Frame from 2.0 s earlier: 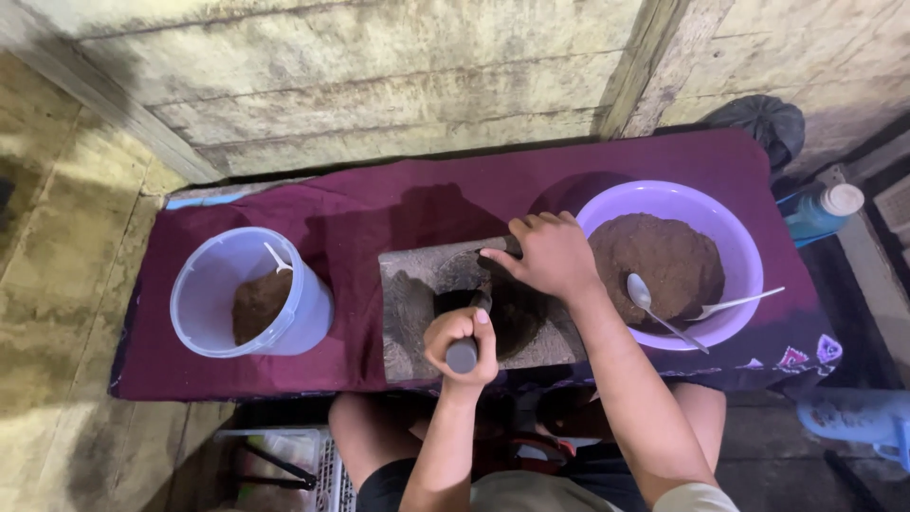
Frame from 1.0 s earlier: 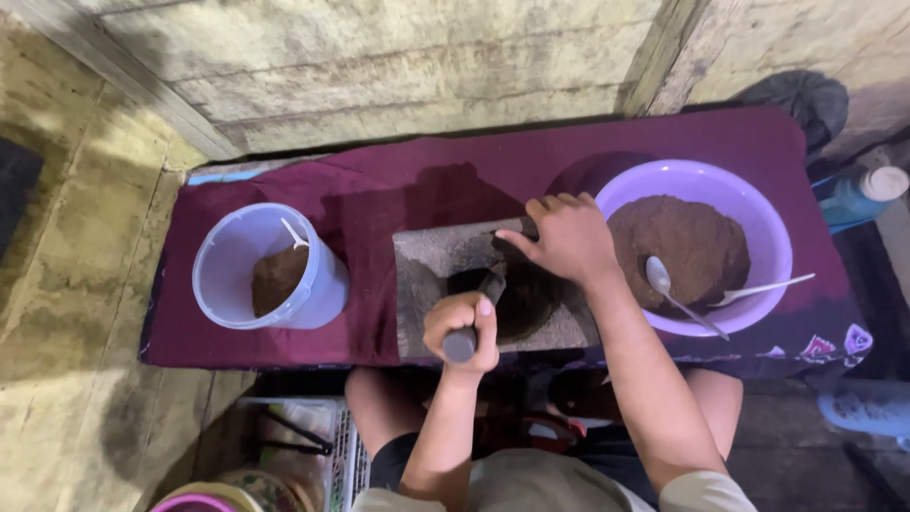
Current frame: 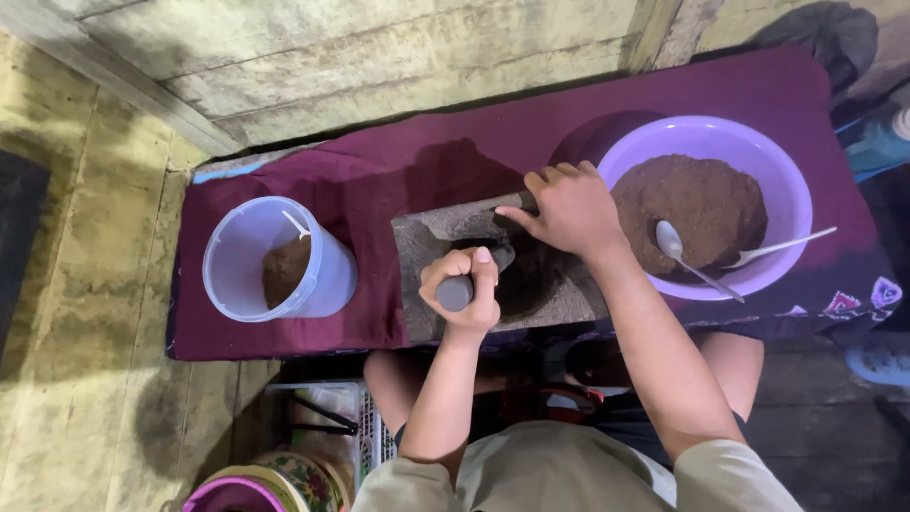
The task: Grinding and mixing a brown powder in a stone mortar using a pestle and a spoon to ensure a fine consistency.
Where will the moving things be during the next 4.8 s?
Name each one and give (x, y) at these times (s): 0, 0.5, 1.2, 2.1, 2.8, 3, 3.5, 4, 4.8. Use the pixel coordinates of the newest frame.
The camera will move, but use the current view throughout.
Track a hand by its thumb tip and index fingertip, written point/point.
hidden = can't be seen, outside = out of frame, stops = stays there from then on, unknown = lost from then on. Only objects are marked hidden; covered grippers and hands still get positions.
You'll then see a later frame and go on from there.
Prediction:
dark gray pestle: (478, 276) (472, 269) (474, 290) (477, 286) (480, 283) (471, 293) (480, 280) (473, 290) (473, 277)
left hand: (481, 247)/(466, 293) (476, 232)/(468, 280) (476, 267)/(469, 312) (488, 254)/(470, 301) (493, 252)/(480, 295) (477, 260)/(468, 301) (492, 250)/(477, 294) (492, 255)/(474, 298) (486, 240)/(475, 283)

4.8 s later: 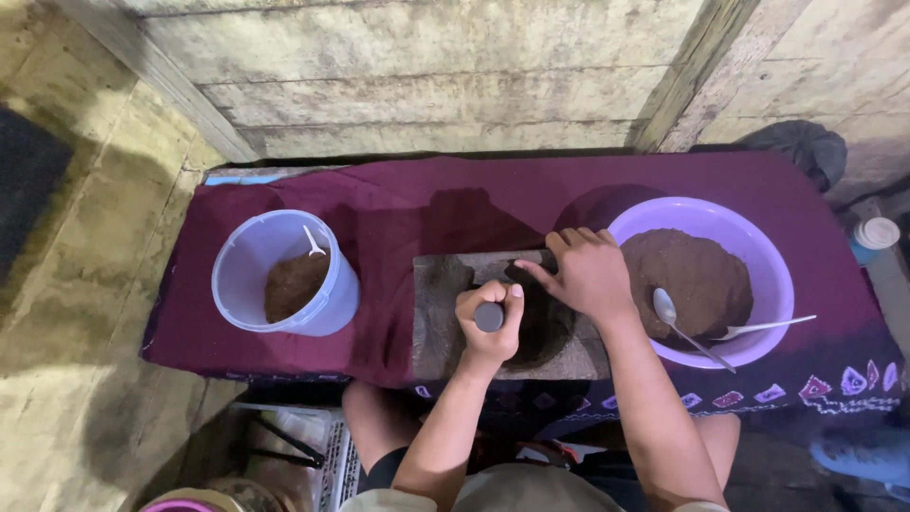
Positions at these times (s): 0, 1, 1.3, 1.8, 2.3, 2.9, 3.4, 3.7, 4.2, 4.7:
dark gray pestle: (495, 316) (499, 327) (493, 325) (496, 327) (500, 310) (497, 308) (506, 294) (502, 306) (501, 270) (508, 254)
left hand: (512, 282)/(496, 322) (517, 291)/(496, 336) (512, 288)/(492, 336) (513, 292)/(493, 339) (518, 274)/(503, 314) (523, 272)/(515, 301) (538, 262)/(520, 276) (517, 264)/(504, 308) (529, 230)/(513, 252) (530, 243)/(498, 220)
right hand: (522, 269)/(556, 256) (523, 272)/(558, 258) (521, 267)/(557, 257) (521, 271)/(556, 259) (523, 271)/(556, 256) (525, 270)/(558, 258) (530, 274)/(556, 260) (529, 272)/(554, 257) (527, 267)/(550, 247) (542, 240)/(538, 227)

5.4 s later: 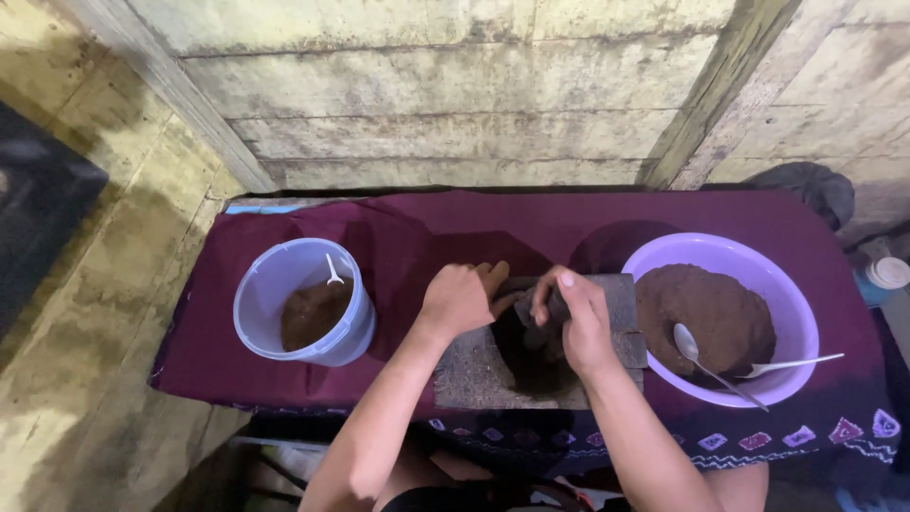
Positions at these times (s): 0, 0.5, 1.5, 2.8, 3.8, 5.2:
dark gray pestle: (547, 310) (574, 356) (572, 372) (563, 382) (594, 414) (584, 334)
left hand: (514, 301)/(499, 279) (528, 304)/(495, 287) (534, 310)/(493, 294) (530, 301)/(491, 284) (532, 310)/(492, 290) (538, 299)/(496, 284)
right hand: (563, 271)/(532, 304) (594, 349)/(570, 360) (612, 392)/(581, 398) (592, 405)/(566, 408) (648, 456)/(611, 446) (619, 315)/(590, 336)

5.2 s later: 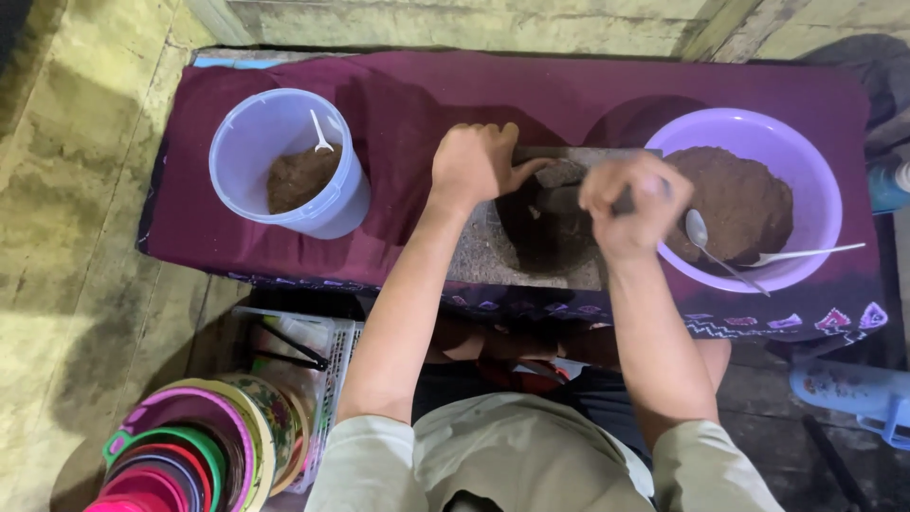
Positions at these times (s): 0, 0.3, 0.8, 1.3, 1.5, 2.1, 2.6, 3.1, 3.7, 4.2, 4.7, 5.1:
dark gray pestle: (597, 199) (600, 190) (585, 178) (572, 172) (590, 177) (593, 192) (585, 216) (565, 228) (574, 227) (579, 198) (574, 204) (565, 205)
right hand: (642, 175)/(603, 203) (635, 158)/(603, 194) (606, 145)/(578, 184) (587, 116)/(565, 161) (614, 132)/(591, 171) (632, 141)/(605, 181) (620, 186)/(593, 217) (603, 211)/(576, 233) (634, 217)/(597, 237) (604, 172)/(573, 197) (596, 170)/(572, 203) (584, 168)/(563, 204)

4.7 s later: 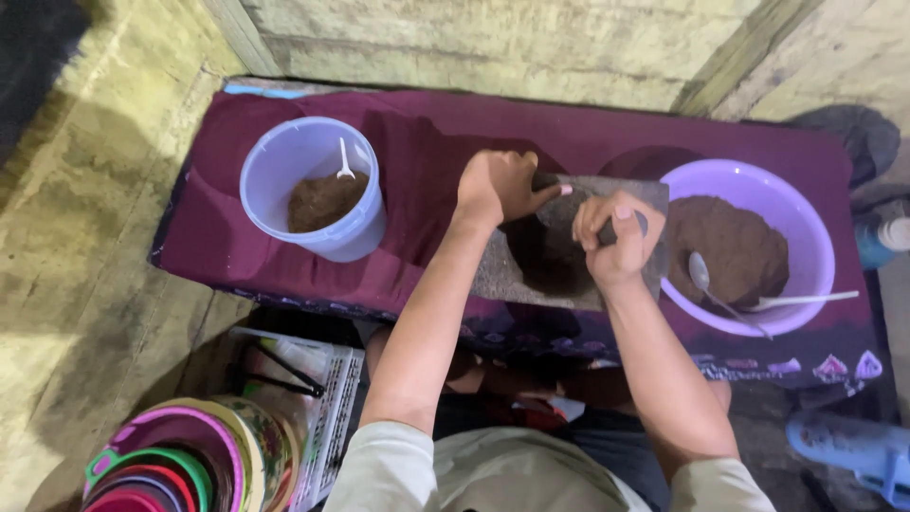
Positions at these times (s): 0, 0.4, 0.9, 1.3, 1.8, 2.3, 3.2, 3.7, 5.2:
dark gray pestle: (597, 235) (589, 235) (592, 246) (599, 213) (579, 171) (580, 165) (576, 150) (572, 157) (572, 220)
rectangular stone mortar: (569, 240) (567, 242) (568, 242) (564, 244) (567, 232) (565, 228) (555, 218) (542, 224) (545, 254)
left hand: (564, 197)/(521, 176) (563, 198)/(521, 177) (564, 198)/(521, 179) (566, 197)/(521, 179) (557, 166)/(526, 171) (570, 163)/(532, 167) (607, 141)/(565, 156) (592, 144)/(584, 131) (617, 183)/(599, 209)
right hand: (621, 204)/(594, 234) (609, 202)/(586, 235) (627, 220)/(598, 247) (635, 154)/(606, 191) (563, 157)/(587, 155) (584, 143)/(588, 158) (624, 110)/(621, 136) (597, 155)/(598, 145) (586, 222)/(592, 197)

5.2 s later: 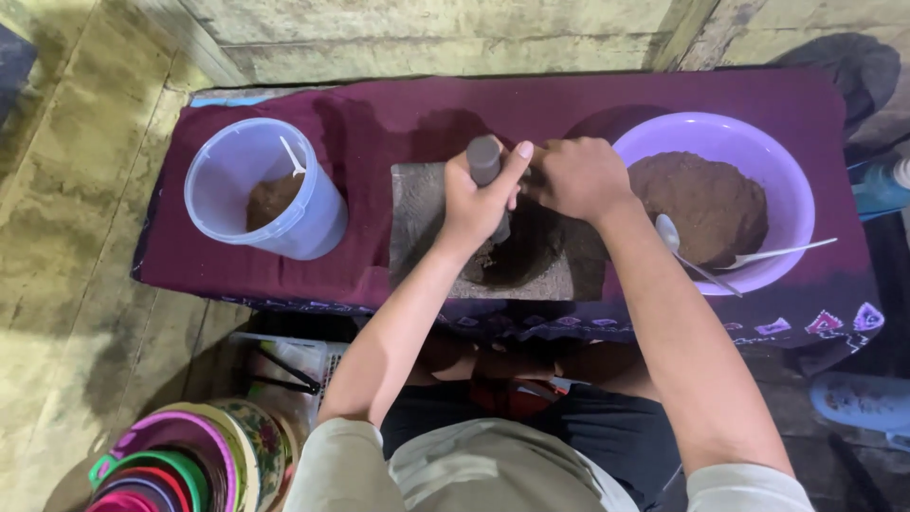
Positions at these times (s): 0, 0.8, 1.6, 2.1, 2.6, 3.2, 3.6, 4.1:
dark gray pestle: (491, 192) (493, 210) (483, 236) (493, 210) (492, 219) (493, 222) (499, 220) (494, 233)
left hand: (530, 147)/(517, 177) (527, 176)/(499, 215) (503, 214)/(490, 246) (513, 183)/(494, 215) (512, 196)/(487, 227) (499, 218)/(489, 243) (519, 208)/(488, 236) (511, 218)/(479, 251)
right hand: (531, 194)/(537, 167) (524, 195)/(553, 175) (515, 183)/(547, 157) stops

